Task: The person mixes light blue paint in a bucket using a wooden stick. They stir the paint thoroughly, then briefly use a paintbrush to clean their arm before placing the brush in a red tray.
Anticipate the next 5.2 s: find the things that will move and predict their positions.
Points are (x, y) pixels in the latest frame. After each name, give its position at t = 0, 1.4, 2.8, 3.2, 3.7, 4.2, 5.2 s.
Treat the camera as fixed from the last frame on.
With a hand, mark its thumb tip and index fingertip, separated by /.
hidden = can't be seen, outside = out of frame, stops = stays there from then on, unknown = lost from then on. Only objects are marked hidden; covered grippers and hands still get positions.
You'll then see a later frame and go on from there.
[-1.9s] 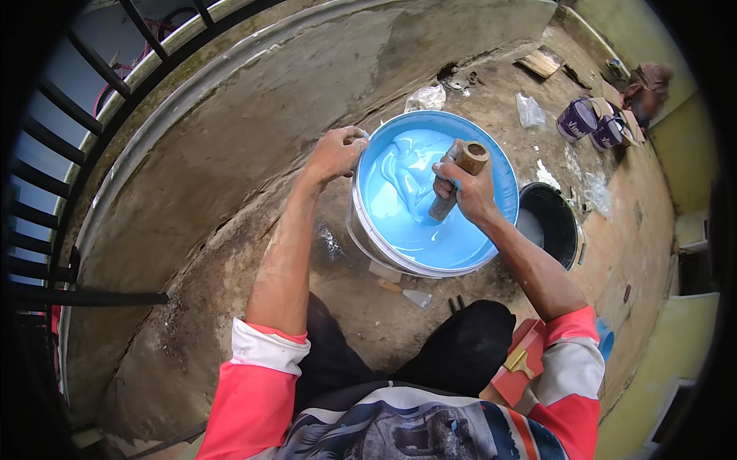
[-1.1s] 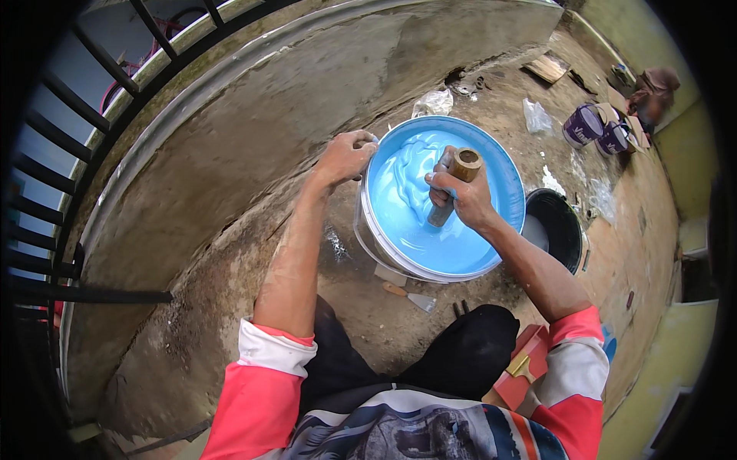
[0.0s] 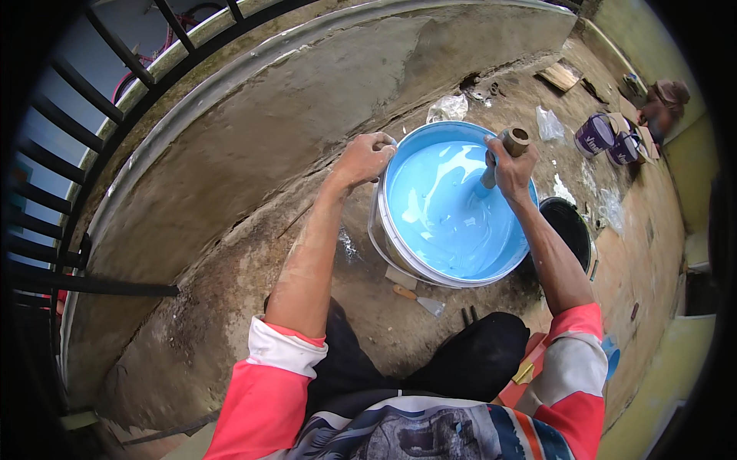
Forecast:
wooden bamboo stirring stick: (499, 164) (499, 221) (458, 186) (508, 169) (487, 168) (505, 217) (510, 209)
right hand: (485, 139)/(493, 146) (488, 203)/(504, 203) (443, 165)/(455, 166) (510, 144)/(516, 149) (482, 143)/(490, 145) (499, 199)/(513, 200) (501, 193)/(514, 192)

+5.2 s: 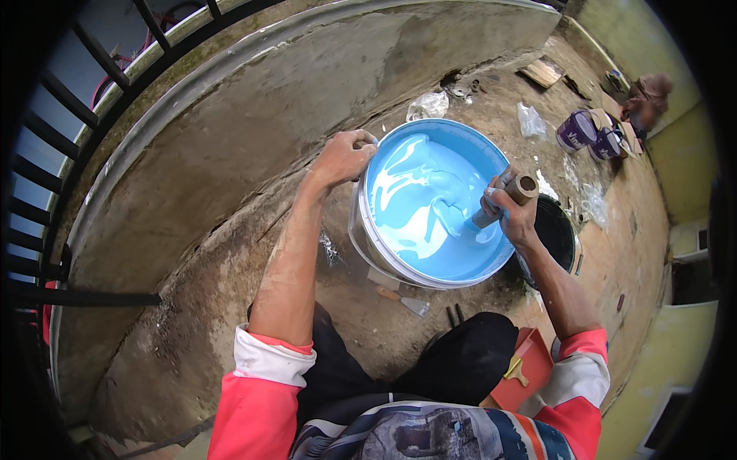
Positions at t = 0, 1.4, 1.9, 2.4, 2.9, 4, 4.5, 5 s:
wooden bamboo stirring stick: (496, 208) (430, 199) (476, 162) (440, 204) (487, 173) (495, 208) (400, 145) (500, 219)
right hand: (487, 192)/(500, 190) (412, 185)/(422, 184) (461, 142)/(470, 147) (424, 188)/(436, 188) (475, 152)/(483, 153) (485, 194)/(498, 190) (377, 131)/(386, 133) (490, 204)/(503, 201)

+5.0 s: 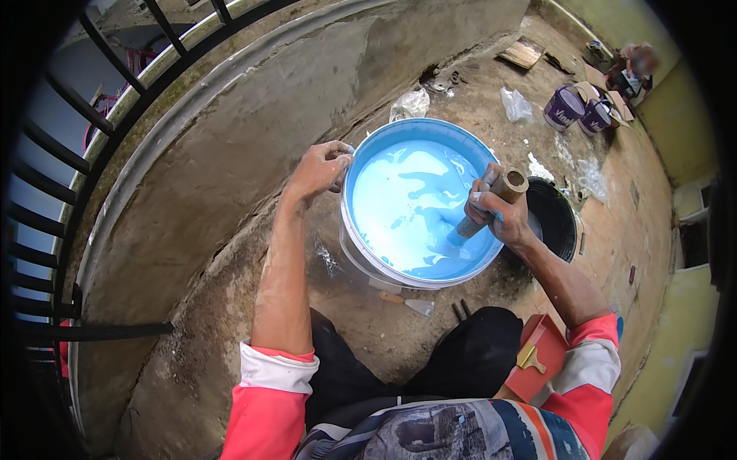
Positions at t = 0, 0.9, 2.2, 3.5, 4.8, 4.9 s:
wooden bamboo stirring stick: (486, 210) (457, 212) (422, 144) (478, 191) (470, 151) (443, 133)
right hand: (473, 197)/(487, 192) (439, 201)/(450, 201) (398, 128)/(408, 130) (465, 165)/(473, 169) (459, 123)/(465, 130) (430, 109)/(437, 114)

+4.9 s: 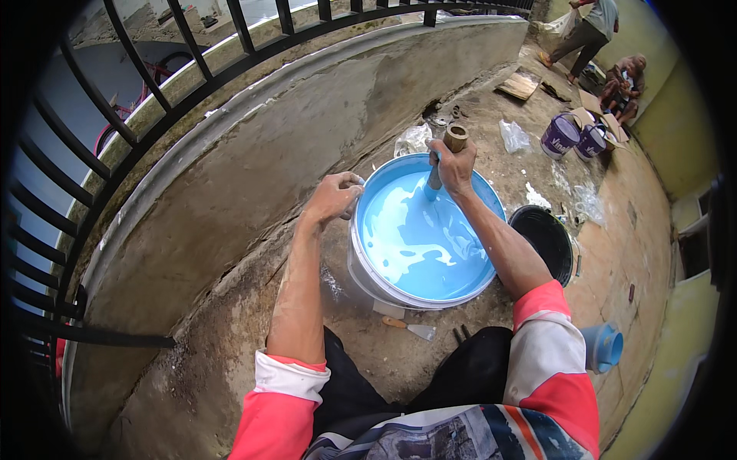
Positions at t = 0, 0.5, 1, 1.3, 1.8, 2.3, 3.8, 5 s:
wooden bamboo stirring stick: (442, 166) (468, 234) (429, 159) (416, 230) (462, 174) (426, 242) (389, 202) (399, 188)
right hand: (431, 144)/(436, 148) (452, 216)/(463, 211) (415, 135)/(422, 141) (394, 221)/(405, 219) (448, 149)/(455, 156) (404, 237)/(416, 234) (372, 189)/(380, 193) (378, 174)/(389, 175)

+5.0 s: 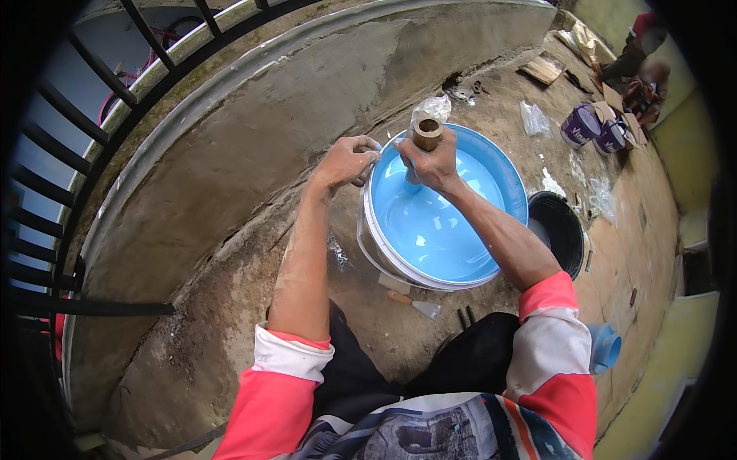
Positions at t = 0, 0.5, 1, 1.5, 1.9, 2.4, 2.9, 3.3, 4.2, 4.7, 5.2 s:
wooden bamboo stirring stick: (419, 159) (493, 209) (417, 150) (479, 221) (414, 158) (485, 224) (440, 157) (471, 214) (472, 219) (453, 153) (434, 142)
right hand: (397, 142)/(409, 144) (481, 188)/(494, 184) (398, 136)/(406, 134) (465, 209)/(480, 199) (394, 142)/(404, 142) (476, 212)/(490, 207) (420, 141)/(429, 141) (463, 196)/(478, 192) (459, 207)/(475, 201) (435, 131)/(444, 138) (424, 117)/(433, 124)

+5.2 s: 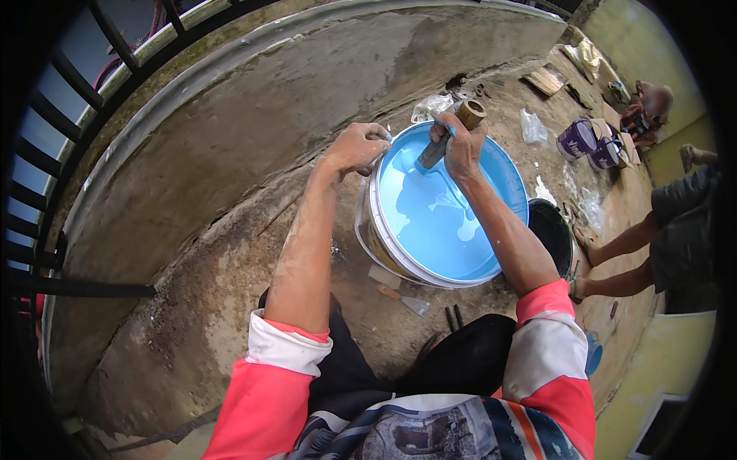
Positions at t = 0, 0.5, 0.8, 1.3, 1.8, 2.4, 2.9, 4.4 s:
wooden bamboo stirring stick: (444, 139) (494, 219) (491, 158) (445, 198) (488, 150) (498, 220) (433, 145) (463, 125)
right hand: (437, 113)/(445, 121) (482, 202)/(495, 201) (484, 126)/(490, 136) (429, 174)/(444, 175) (485, 120)/(490, 130) (490, 198)/(502, 202) (426, 117)/(435, 126) (451, 97)/(458, 106)

